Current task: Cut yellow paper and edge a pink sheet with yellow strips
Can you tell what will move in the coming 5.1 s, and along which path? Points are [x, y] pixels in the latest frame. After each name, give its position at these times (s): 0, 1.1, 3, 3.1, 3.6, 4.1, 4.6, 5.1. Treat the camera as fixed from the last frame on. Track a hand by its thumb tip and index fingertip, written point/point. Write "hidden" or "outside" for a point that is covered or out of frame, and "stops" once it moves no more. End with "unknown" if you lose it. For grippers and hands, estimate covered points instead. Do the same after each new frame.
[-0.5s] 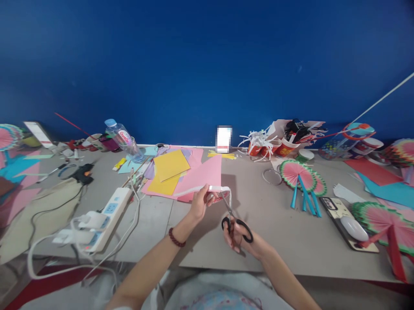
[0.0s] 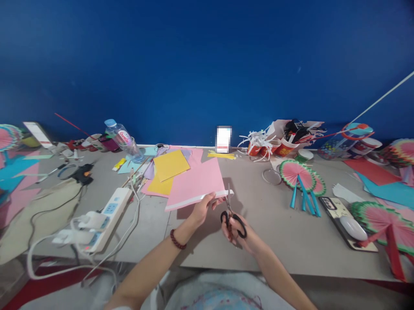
black-handled scissors: [230, 214] [231, 212] [230, 211] [229, 211] [231, 211] [232, 213] [251, 199] [247, 182]
white double-sided tape roll: [220, 198] [223, 200] hidden [221, 199] [222, 199] [223, 201] [225, 199] [237, 180]
right hand: [229, 218]/[226, 222] [229, 213]/[227, 218] [230, 212]/[227, 220] [229, 212]/[227, 220] [232, 211]/[226, 219] [243, 210]/[227, 219] [239, 204]/[247, 199] [242, 187]/[248, 184]

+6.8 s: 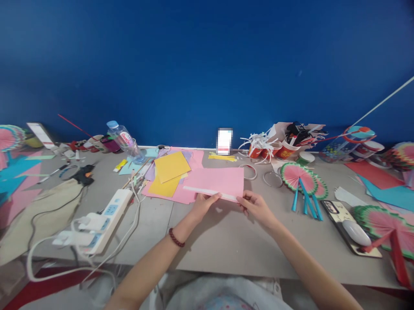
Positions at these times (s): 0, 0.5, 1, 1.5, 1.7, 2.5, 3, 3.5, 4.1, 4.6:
pink paper sheet with taped edge: [215, 182] [226, 180] [224, 187] [225, 187] [225, 185] [230, 184] [226, 183] [224, 184] [229, 183] [232, 183]
left hand: [223, 194]/[218, 202] [214, 187]/[212, 197] [211, 185]/[209, 194] [212, 185]/[211, 197] [211, 187]/[211, 197] [217, 189]/[217, 196] [223, 193]/[223, 199] [225, 196]/[223, 200] [217, 189]/[218, 197] [212, 185]/[215, 192]
right hand: [236, 198]/[239, 203] [244, 203]/[245, 207] [245, 203]/[245, 208] [247, 201]/[250, 207] [250, 200]/[252, 205] [255, 196]/[257, 203] [250, 198]/[251, 205] [249, 198]/[250, 204] [254, 196]/[255, 203] [262, 194]/[257, 198]

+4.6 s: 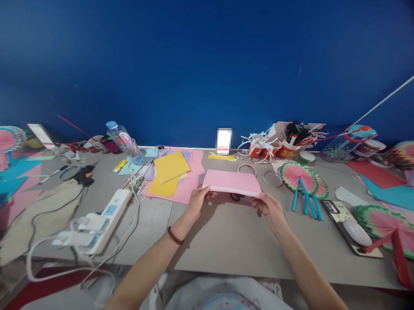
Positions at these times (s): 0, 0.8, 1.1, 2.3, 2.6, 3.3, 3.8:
black-handled scissors: [235, 196] [263, 185] [265, 180] stops
thin, nearly empty tape ring: [272, 178] [272, 176] [268, 170] stops
left hand: [211, 185]/[214, 192] [213, 186]/[213, 193] [217, 190]/[216, 196] [217, 195]/[216, 205] stops
right hand: [261, 193]/[256, 198] [261, 198]/[261, 189] [261, 189]/[263, 181] [220, 194]/[216, 198] [220, 193]/[217, 196] stops

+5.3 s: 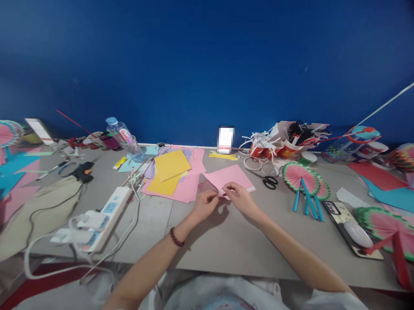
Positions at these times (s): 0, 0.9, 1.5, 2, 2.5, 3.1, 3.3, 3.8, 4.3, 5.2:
pink paper sheet with taped edge: [228, 178] [225, 179] [218, 198] [222, 197] [222, 197] [221, 207] [221, 207] [220, 207] [220, 207] [218, 204]
white tape backing strip: [223, 191] [236, 183] [236, 197] [241, 194] [301, 173] [251, 208] [243, 216] [241, 209] [255, 173] hidden
left hand: [218, 196]/[218, 205] [219, 194]/[223, 199] [221, 247]/[225, 254] [222, 206]/[230, 198] [222, 207]/[229, 198] stops
right hand: [224, 188]/[224, 192] [242, 179]/[240, 183] [241, 185]/[241, 191] [249, 183]/[249, 187] [335, 176]/[335, 180] [264, 219]/[261, 217] [258, 215]/[254, 206] [239, 212]/[241, 198] [260, 175]/[255, 177] unknown

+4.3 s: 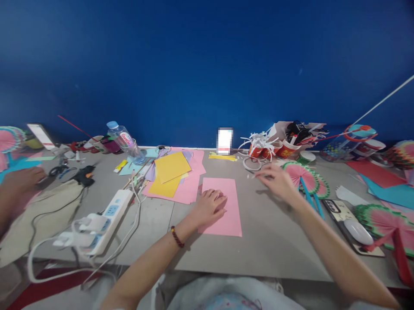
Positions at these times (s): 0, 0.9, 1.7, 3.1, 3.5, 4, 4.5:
pink paper sheet with taped edge: [221, 208] [219, 205] [219, 212] [221, 217] [225, 219] [234, 220] [241, 214]
yellow paper strip: hidden hidden [226, 158] [231, 171] [258, 172] [242, 195] [279, 233]
left hand: [226, 211]/[228, 200] [225, 210]/[228, 200] [231, 225]/[228, 200] [234, 229]/[227, 193] [240, 229]/[227, 192] [236, 220]/[227, 196] [239, 222]/[228, 196]

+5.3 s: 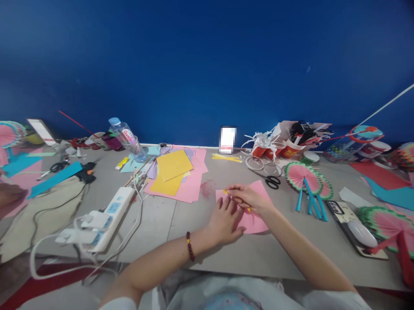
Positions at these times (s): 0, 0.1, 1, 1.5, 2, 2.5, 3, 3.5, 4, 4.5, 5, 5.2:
pink paper sheet with taped edge: [245, 210] [245, 211] [250, 216] [252, 219] [241, 214] [247, 218] stops
yellow paper strip: [241, 201] [245, 200] [213, 149] [246, 198] [240, 204] [222, 190] [222, 195] [222, 195] [222, 195] [221, 195] [225, 195] [228, 195]
right hand: [229, 192]/[229, 192] [232, 187]/[233, 186] [200, 129]/[200, 128] [230, 184]/[229, 182] [227, 196]/[227, 195] [222, 192]/[222, 191] [222, 195]/[223, 194] [224, 194]/[223, 195] [224, 195]/[223, 195] [222, 195]/[223, 195] [225, 194]/[226, 193] [231, 192]/[231, 191]

